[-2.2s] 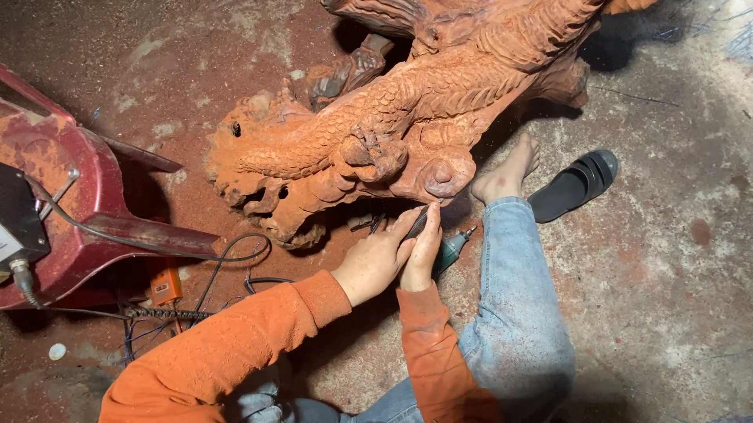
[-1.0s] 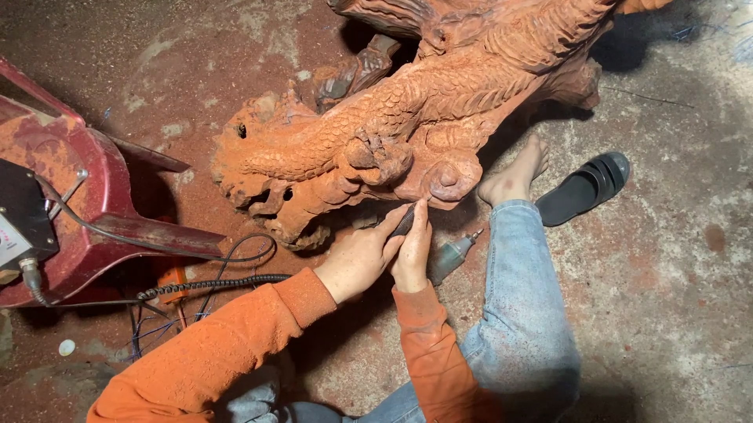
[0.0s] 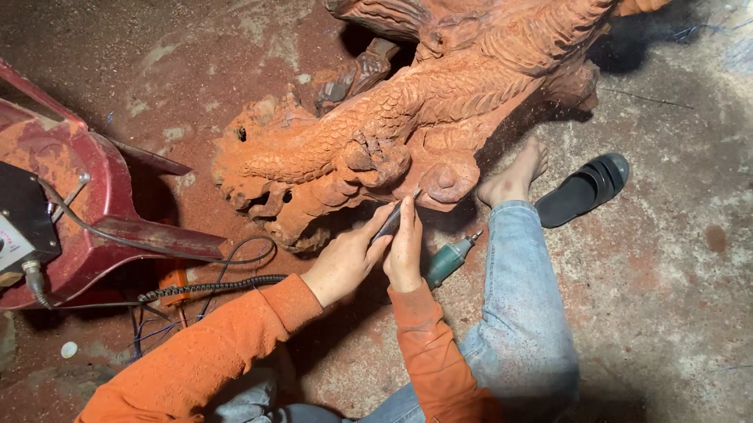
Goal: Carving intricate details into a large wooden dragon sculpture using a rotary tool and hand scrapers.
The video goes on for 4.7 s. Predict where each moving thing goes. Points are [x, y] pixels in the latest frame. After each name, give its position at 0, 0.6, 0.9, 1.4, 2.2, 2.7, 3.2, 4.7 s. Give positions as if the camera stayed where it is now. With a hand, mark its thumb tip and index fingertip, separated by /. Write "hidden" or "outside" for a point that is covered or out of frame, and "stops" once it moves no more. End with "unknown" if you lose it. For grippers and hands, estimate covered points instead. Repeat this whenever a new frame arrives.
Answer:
black pen-style rotary carving handpiece: [389, 223] [399, 211] [405, 213] [423, 219] [388, 228] [370, 221] [375, 220] [396, 218]
left hand: [387, 239]/[391, 209] [390, 223]/[401, 199] [389, 216]/[388, 210] [412, 237]/[420, 204] [382, 250]/[386, 211] [365, 242]/[368, 206] [376, 240]/[375, 202] [401, 233]/[390, 195]
right hand: [411, 203]/[395, 209] [428, 199]/[401, 189] [437, 198]/[404, 185] [452, 205]/[425, 196] [410, 204]/[386, 210] [386, 197]/[365, 201] [388, 195]/[371, 204] [397, 182]/[385, 191]

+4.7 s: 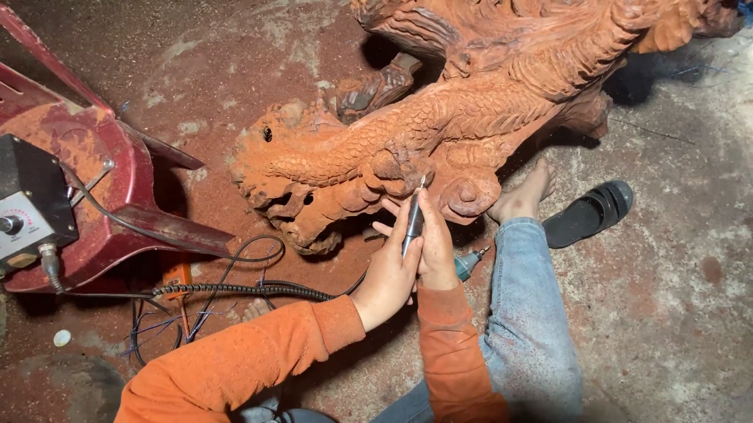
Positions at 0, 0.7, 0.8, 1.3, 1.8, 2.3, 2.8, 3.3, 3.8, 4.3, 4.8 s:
black pen-style rotary carving handpiece: [413, 222] [397, 227] [394, 228] [390, 224] [370, 216] [371, 216] [428, 223] [420, 207] [429, 208] [426, 210] [420, 204]
left hand: [418, 237]/[408, 200] [397, 246]/[392, 210] [394, 246]/[389, 208] [382, 242]/[391, 204] [363, 231]/[381, 198] [361, 230]/[379, 199] [451, 255]/[425, 226] [455, 233]/[435, 207] [470, 229]/[458, 207] [465, 231]/[448, 205] [454, 228]/[437, 201]
right hand: [417, 188]/[403, 196] [408, 198]/[395, 208] [406, 201]/[391, 210] [405, 202]/[389, 200] [391, 201]/[378, 199] [392, 202]/[376, 199] [408, 218]/[412, 226] [394, 216]/[419, 215] [399, 218]/[419, 216] [393, 217]/[420, 218] [389, 212]/[417, 220]

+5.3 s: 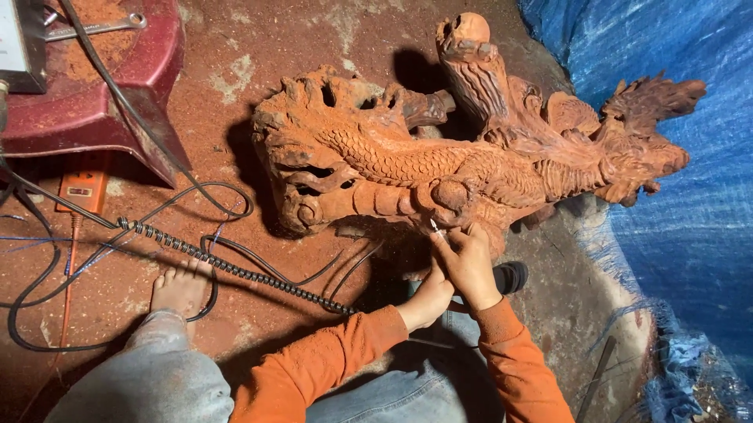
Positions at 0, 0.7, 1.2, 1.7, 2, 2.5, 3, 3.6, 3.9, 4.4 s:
black pen-style rotary carving handpiece: [441, 240] [437, 240] [436, 245] [429, 250] [430, 246] [433, 254] [396, 235] [408, 228] [403, 230] [402, 231]
left hand: [453, 278]/[443, 244] [447, 275]/[429, 237] [430, 279]/[420, 244] [434, 275]/[420, 241] [428, 281]/[417, 242] [426, 286]/[421, 248] [385, 252]/[409, 222] [409, 244]/[429, 215] [405, 247]/[419, 218] [401, 248]/[412, 217]
right hand: [427, 235]/[447, 253] [429, 233]/[444, 249] [429, 233]/[439, 249] [422, 233]/[440, 249] [423, 234]/[439, 250] [433, 244]/[431, 255] [416, 225]/[399, 226] [423, 215]/[405, 211] stops

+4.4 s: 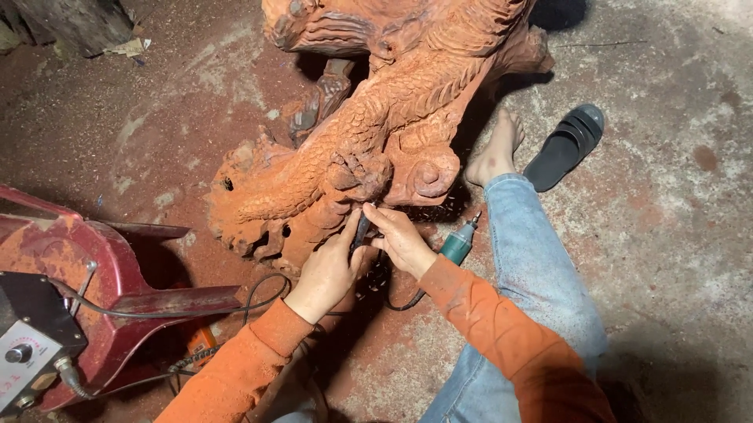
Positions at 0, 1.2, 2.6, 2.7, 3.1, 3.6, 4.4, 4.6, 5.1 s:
black pen-style rotary carving handpiece: [360, 230] [370, 227] [345, 236] [347, 236] [353, 247] [315, 300] [253, 337] [248, 338] [227, 350]
black power cord of the green grinder: [389, 294] [389, 294] [389, 294] [389, 294] [389, 294] [389, 294] [383, 288] [373, 305] [373, 297]
left hand: [361, 251]/[356, 213] [372, 249]/[362, 211] [353, 248]/[347, 210] [353, 246]/[350, 209] [357, 258]/[355, 220] [314, 319]/[310, 281] [256, 350]/[256, 325] [251, 350]/[253, 325] [230, 362]/[234, 343]
right hand: [364, 205]/[355, 211] [371, 201]/[361, 210] [342, 220]/[341, 238] [344, 219]/[342, 238] [355, 227]/[346, 242] [324, 286]/[324, 298] [369, 306]/[372, 301] [323, 335]/[333, 328] [263, 255]/[254, 230]

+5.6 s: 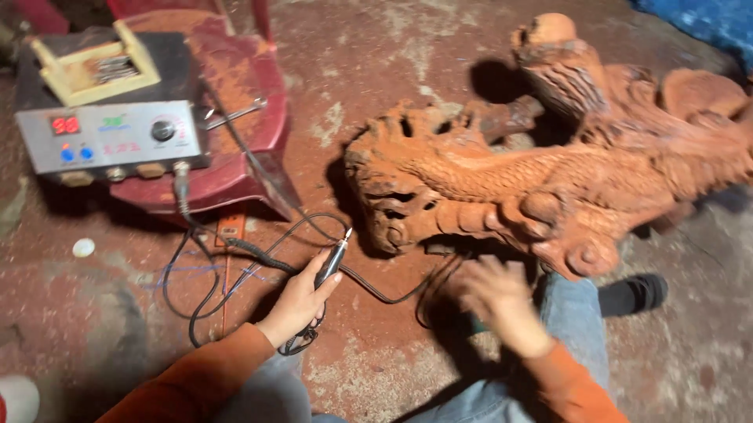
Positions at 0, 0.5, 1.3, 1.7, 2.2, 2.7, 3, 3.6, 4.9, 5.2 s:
black pen-style rotary carving handpiece: [331, 263] [407, 261] [516, 286] [560, 287] [506, 296] [571, 307] [600, 291] [641, 289] [585, 198] [590, 194]
left hand: [336, 277]/[334, 254] [414, 286]/[408, 247] [520, 311]/[523, 266] [558, 313]/[565, 270] [496, 323]/[511, 286] [564, 331]/[583, 296] [599, 319]/[617, 282] [641, 305]/[647, 285] [605, 211]/[592, 199] [602, 206]/[591, 196]
right hand: [466, 301]/[461, 285] outside outside outside outside [601, 334]/[607, 337] [640, 304]/[616, 300] [580, 296]/[588, 288] [587, 197]/[570, 193] [609, 188]/[579, 182]

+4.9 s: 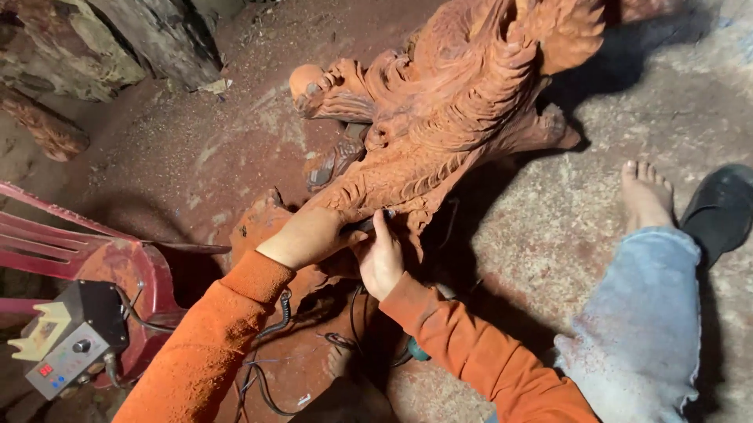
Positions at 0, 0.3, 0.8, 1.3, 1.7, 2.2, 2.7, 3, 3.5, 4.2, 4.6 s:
left hand: [363, 239]/[361, 226] [370, 229]/[370, 218] [366, 228]/[362, 222] [355, 227]/[364, 205] [357, 231]/[373, 205] [357, 225]/[368, 201] [358, 232]/[368, 202] [361, 231]/[370, 201] [356, 230]/[369, 204] [348, 216]/[334, 215] [352, 219]/[336, 215]
right hand: [378, 215]/[368, 217] [383, 200]/[372, 201] [382, 199]/[373, 200] [374, 207]/[374, 205] [374, 189]/[369, 199] [375, 211]/[370, 210] [375, 204]/[369, 198] [378, 208]/[373, 202] [379, 204]/[368, 197] stops

